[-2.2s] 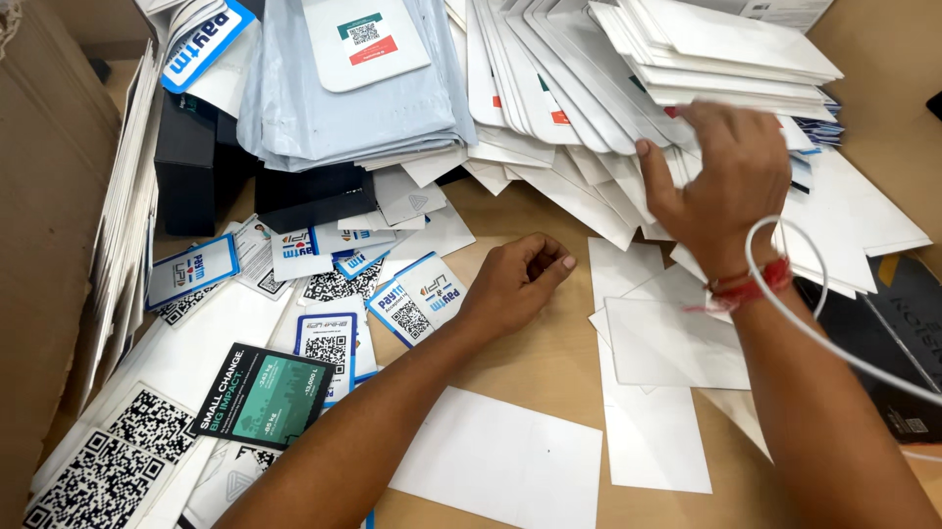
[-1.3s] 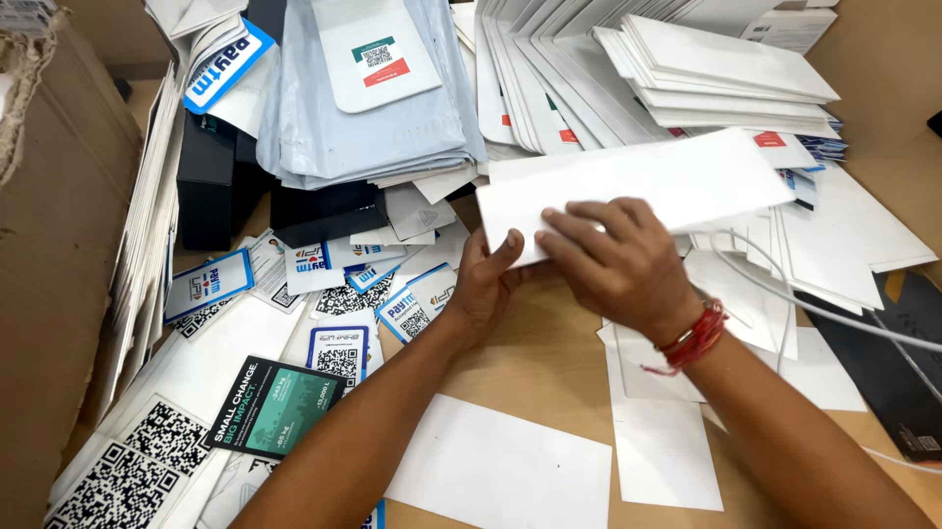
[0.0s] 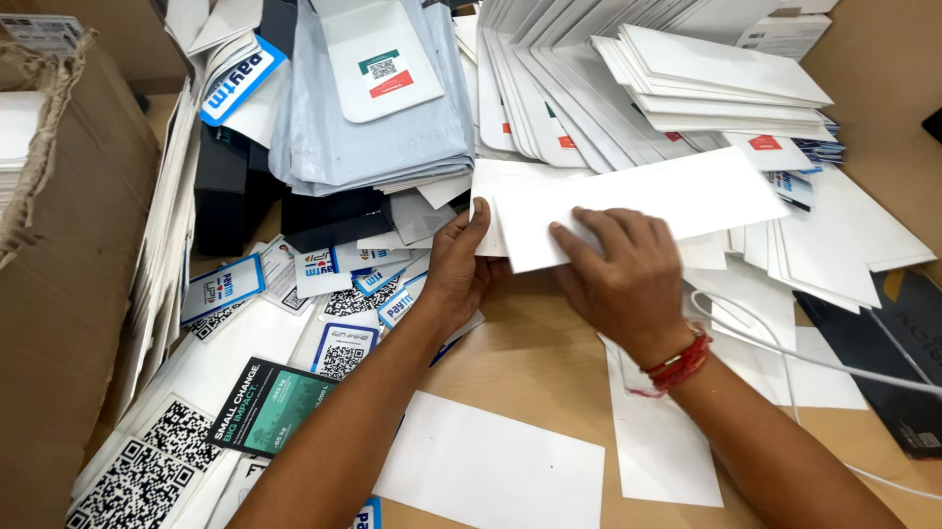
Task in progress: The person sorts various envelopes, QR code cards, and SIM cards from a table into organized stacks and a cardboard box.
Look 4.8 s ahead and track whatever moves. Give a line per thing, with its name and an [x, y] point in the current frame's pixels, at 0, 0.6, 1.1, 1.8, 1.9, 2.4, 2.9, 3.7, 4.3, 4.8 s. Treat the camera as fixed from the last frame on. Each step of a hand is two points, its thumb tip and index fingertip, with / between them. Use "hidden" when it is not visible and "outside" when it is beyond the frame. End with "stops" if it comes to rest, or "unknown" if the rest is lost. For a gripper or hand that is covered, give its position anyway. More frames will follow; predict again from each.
bundle of white envelopes: [611, 210] [605, 225] [610, 229] [584, 253] [551, 255] [428, 266] [423, 267] [429, 282] [413, 283] [237, 201]
left hand: [486, 200]/[510, 210] [520, 230]/[518, 220] [520, 229]/[521, 222] [503, 248]/[503, 224] [461, 247]/[459, 222] [316, 260]/[326, 251] [305, 240]/[317, 253] [305, 256]/[316, 262] [341, 271]/[268, 239] [259, 271]/outside
right hand: [555, 259]/[554, 227] [640, 138]/[687, 71] [673, 147]/[661, 94] [603, 228]/[700, 151] [612, 217]/[745, 133] [516, 260]/[536, 212] [550, 233]/[526, 242] [553, 234]/[529, 262] [482, 300]/[555, 193] [415, 229]/[454, 73]

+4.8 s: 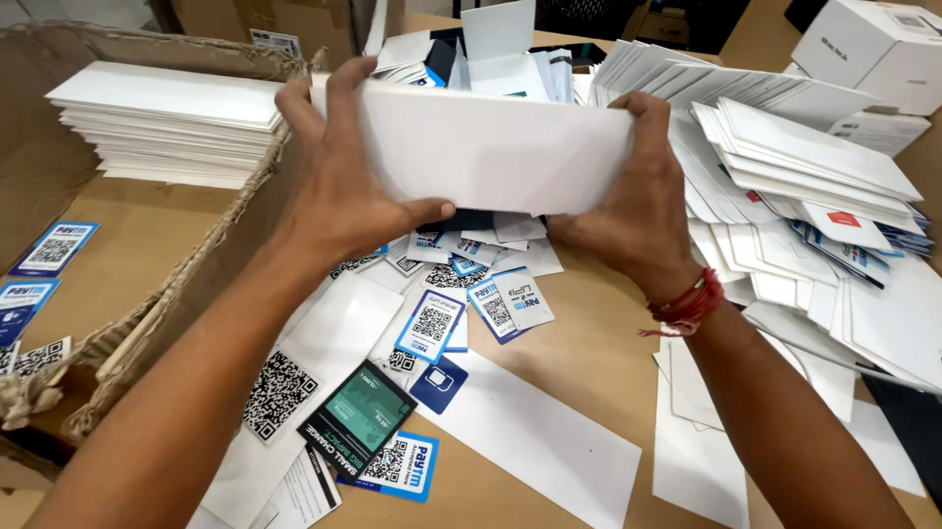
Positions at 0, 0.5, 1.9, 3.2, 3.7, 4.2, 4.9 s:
bundle of white envelopes: [478, 150] [201, 73] [137, 73] [265, 77] stops
bundle of white envelopes: hidden hidden hidden hidden [840, 133] [830, 135] [691, 199]
left hand: [441, 211]/[361, 60] [102, 152]/[56, 31] [115, 147]/[114, 98] [538, 224]/[535, 221] [619, 300]/[622, 300] [619, 305]/[616, 305] [610, 237]/[615, 232]
right hand: [554, 209]/[618, 103] [320, 158]/[348, 35] [232, 132]/[227, 94] [620, 270]/[627, 238] [672, 298]/[665, 278] [711, 189]/[790, 111] [666, 249]/[673, 228]

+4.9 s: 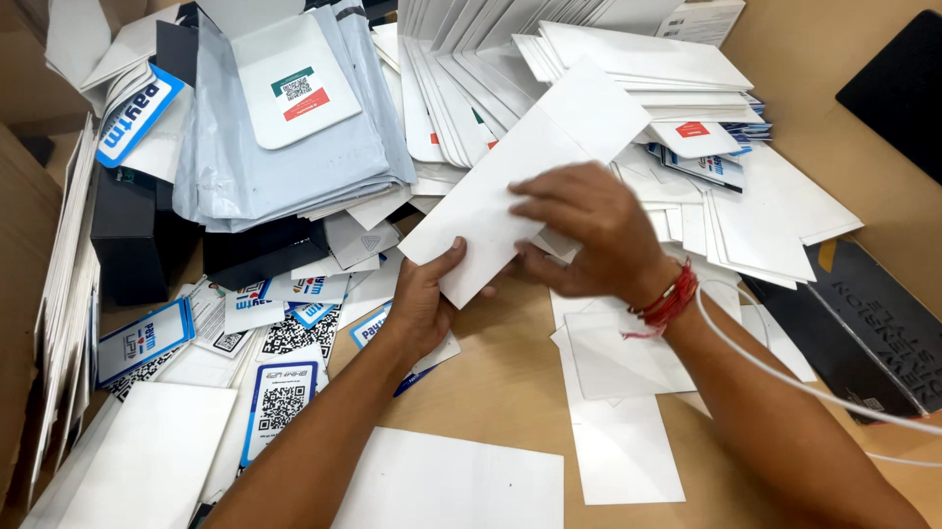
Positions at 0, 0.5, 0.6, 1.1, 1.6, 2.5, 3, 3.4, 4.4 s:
bundle of white envelopes: [525, 179] [521, 249] [516, 250] [476, 287] [443, 313] [440, 302] [362, 336] [375, 304] [371, 303]
left hand: [463, 237]/[471, 223] [439, 246]/[442, 243] [433, 246]/[439, 246] [365, 266]/[398, 265] [370, 300]/[369, 295] [369, 304]/[356, 275] [320, 356]/[311, 335] [308, 331]/[312, 323] [260, 320]/[290, 294]
right hand: [520, 241]/[518, 217] [568, 107]/[604, 61] [555, 158]/[587, 81] [469, 330]/[430, 283] [548, 111]/[594, 58] [410, 376]/[406, 307] [474, 308]/[471, 287] [527, 119]/[580, 26] [313, 391]/[271, 315]

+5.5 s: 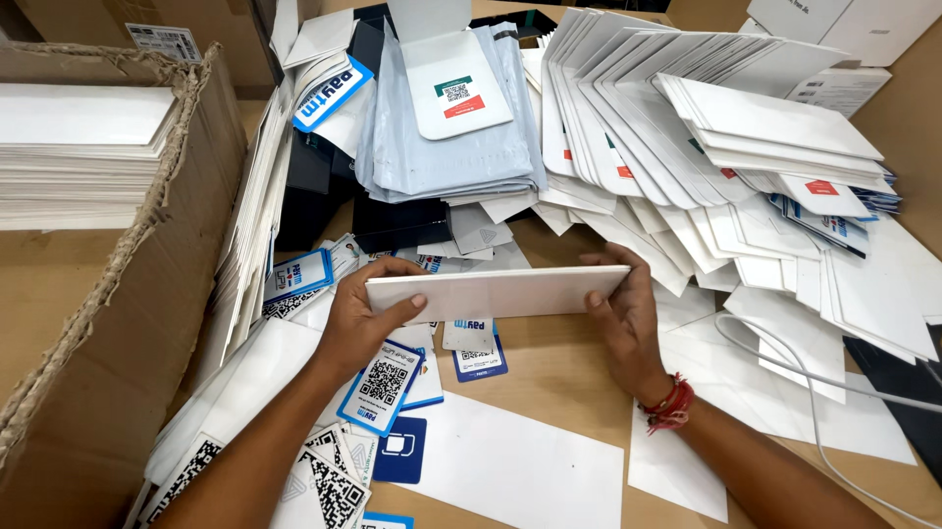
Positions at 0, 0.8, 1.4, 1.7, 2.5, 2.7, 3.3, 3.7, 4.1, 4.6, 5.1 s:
bundle of white envelopes: [497, 292] [490, 273] [451, 249] [361, 193] outside outside outside outside outside [122, 118] [122, 118]
left hand: [418, 296]/[421, 281] [419, 274]/[397, 260] [371, 250]/[317, 192] [310, 261]/[202, 110] outside outside outside [15, 224]/outside [31, 212]/outside [85, 211]/[16, 185] [200, 62]/[170, 27]
right hand: [590, 295]/[612, 250] [575, 278]/[590, 258] [530, 300]/[578, 202] [470, 253]/[492, 126] [130, 164]/[119, 43] [93, 179]/[122, 102] [81, 158]/[98, 128] [84, 163]/[94, 137] [59, 147]/[66, 118] [398, 266]/[387, 223] [686, 182]/[742, 129]

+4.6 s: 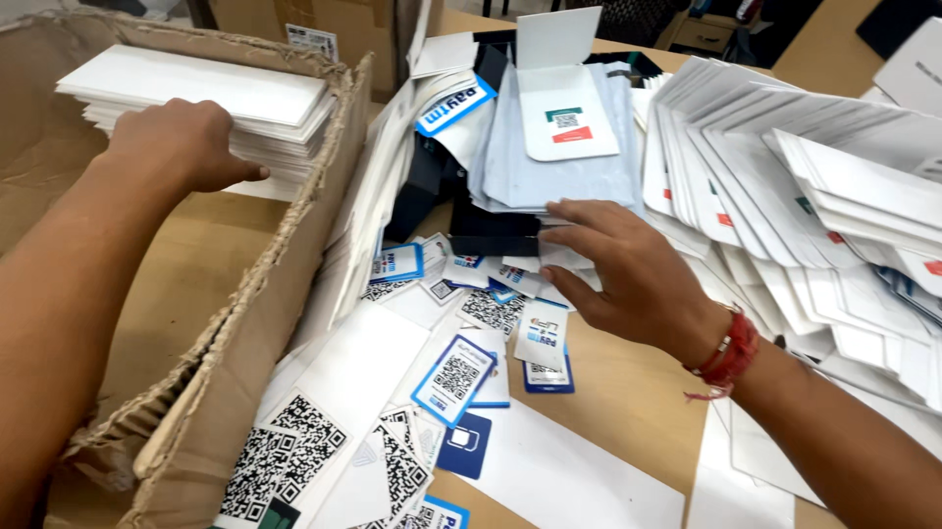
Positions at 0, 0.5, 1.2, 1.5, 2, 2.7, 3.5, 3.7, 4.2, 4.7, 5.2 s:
bundle of white envelopes: hidden outside [862, 249] [783, 352] [782, 347] [738, 323] [624, 306] [624, 304] [646, 300] [640, 302] [597, 285]
white envelope: hidden hidden outside outside [754, 339] outside outside outside outside [686, 528] [704, 310]
left hand: [260, 180]/[213, 150] [384, 67]/[367, 35] [676, 280]/[692, 289] [683, 289]/[690, 280] [645, 272]/[663, 280] [601, 266]/[617, 268] [577, 305]/[572, 293] [574, 302]/[568, 295] [569, 282]/[559, 272] [564, 279]/[559, 268] [536, 261]/[535, 254]
right hand: [545, 279]/[545, 237] [832, 246]/[910, 202] [760, 290]/[782, 258] [847, 220]/[900, 192] [868, 260]/[885, 232] [740, 321]/[748, 300] [692, 332]/[707, 304] [691, 359]/[718, 326] outside/[640, 467] outside/[630, 453] [704, 334]/[731, 290]

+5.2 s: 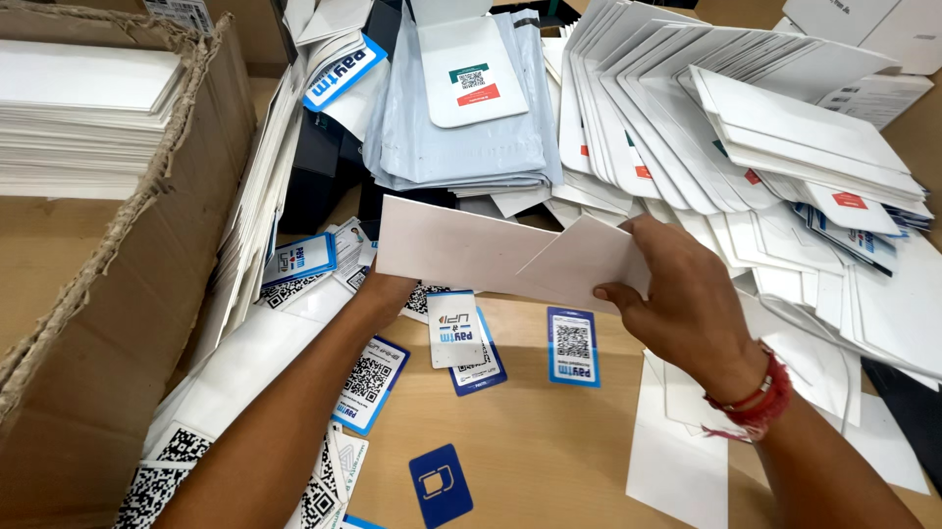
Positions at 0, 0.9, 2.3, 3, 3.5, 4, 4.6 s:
bundle of white envelopes: [493, 253] [524, 260] [504, 260] [495, 235] [210, 120] outside outside
left hand: [441, 235]/[443, 227] [461, 252]/[458, 240] [461, 258]/[414, 207] [429, 238]/[383, 168] [86, 229]/outside outside outside
right hand: [599, 289]/[619, 241] [551, 284]/[578, 233] [558, 279]/[596, 236] [543, 279]/[572, 192] [340, 209]/[338, 54] [92, 102]/[111, 1] [63, 122]/[86, 83]

